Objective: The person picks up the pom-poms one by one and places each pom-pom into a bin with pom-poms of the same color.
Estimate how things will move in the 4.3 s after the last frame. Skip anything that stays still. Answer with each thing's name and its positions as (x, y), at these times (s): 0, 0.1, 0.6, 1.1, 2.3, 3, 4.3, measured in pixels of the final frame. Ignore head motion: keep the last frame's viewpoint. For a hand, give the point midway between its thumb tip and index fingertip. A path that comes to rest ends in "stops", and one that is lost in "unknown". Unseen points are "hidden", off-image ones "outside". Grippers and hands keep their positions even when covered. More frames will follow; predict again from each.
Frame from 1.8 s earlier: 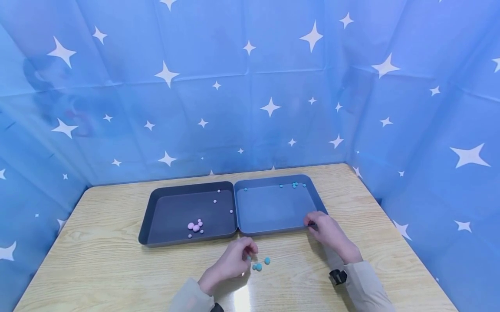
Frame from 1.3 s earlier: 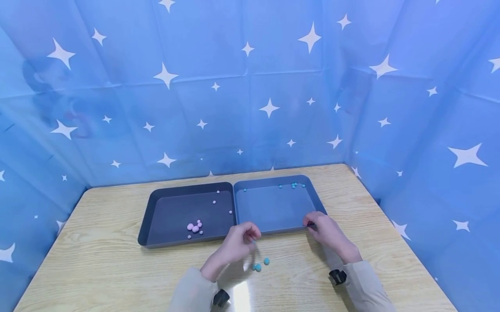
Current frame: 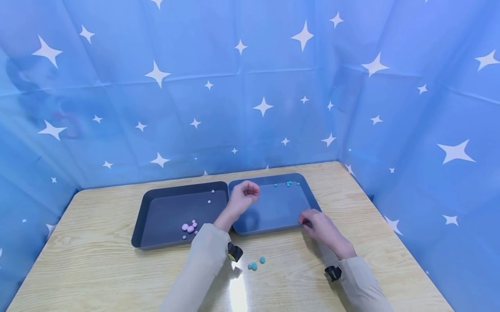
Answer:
left hand: (265, 195) (264, 192) (265, 183) (263, 181) (262, 190) (263, 209) (260, 254)

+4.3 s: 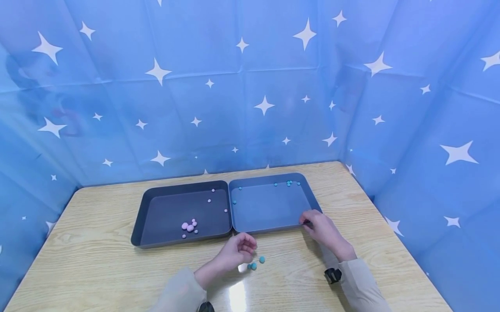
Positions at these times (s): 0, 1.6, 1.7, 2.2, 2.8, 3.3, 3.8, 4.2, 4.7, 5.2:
small teal pom-pom: (249, 266) (250, 262) (249, 262) (254, 252) (256, 228) (261, 210) (264, 196) hidden hidden hidden
left hand: (260, 253) (254, 260) (254, 260) (261, 253) (263, 230) (267, 210) (270, 194) (272, 185) (273, 180) (273, 181)

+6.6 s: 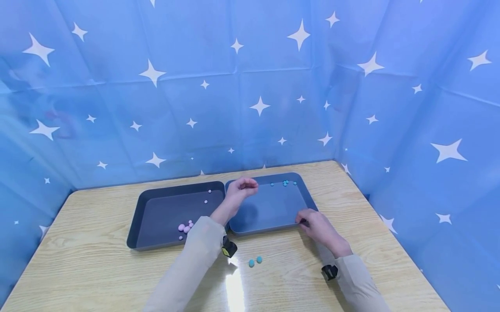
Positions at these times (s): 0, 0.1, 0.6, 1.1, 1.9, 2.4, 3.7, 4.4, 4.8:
large teal pom-pom: (252, 263) (252, 263) (252, 263) (252, 263) (252, 263) (252, 263) (252, 260) (254, 246) (254, 236)
left hand: (264, 187) (263, 188) (264, 197) (264, 212) (267, 245) (265, 256) (259, 259) (262, 244) (261, 236)

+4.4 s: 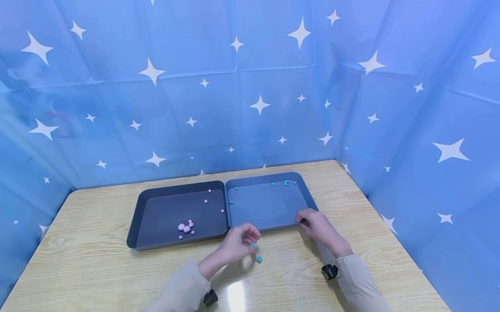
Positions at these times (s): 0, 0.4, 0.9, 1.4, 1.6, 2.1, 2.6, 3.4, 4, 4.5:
large teal pom-pom: (254, 245) (254, 236) (255, 223) (257, 210) (257, 205) (256, 197) (259, 207) (263, 227) stops
left hand: (263, 244) (262, 235) (263, 222) (264, 208) (264, 203) (263, 194) (263, 189) (263, 201) (264, 218) (266, 233)

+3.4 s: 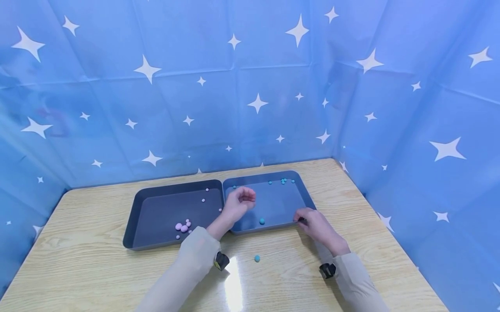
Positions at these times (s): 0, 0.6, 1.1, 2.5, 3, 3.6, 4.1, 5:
large teal pom-pom: (257, 258) (257, 258) (257, 258) hidden hidden hidden (257, 257) (260, 230)
left hand: (261, 200) (262, 217) (264, 232) (268, 253) (266, 255) (265, 257) (265, 258) (270, 231)

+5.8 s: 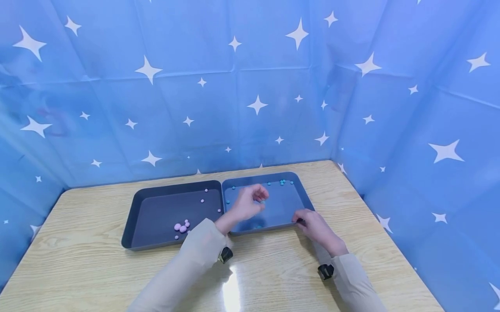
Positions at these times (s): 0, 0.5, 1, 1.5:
large teal pom-pom: (263, 203) (267, 191) (268, 182) (267, 178)
left hand: (272, 202) (276, 190) (277, 180) (275, 176)

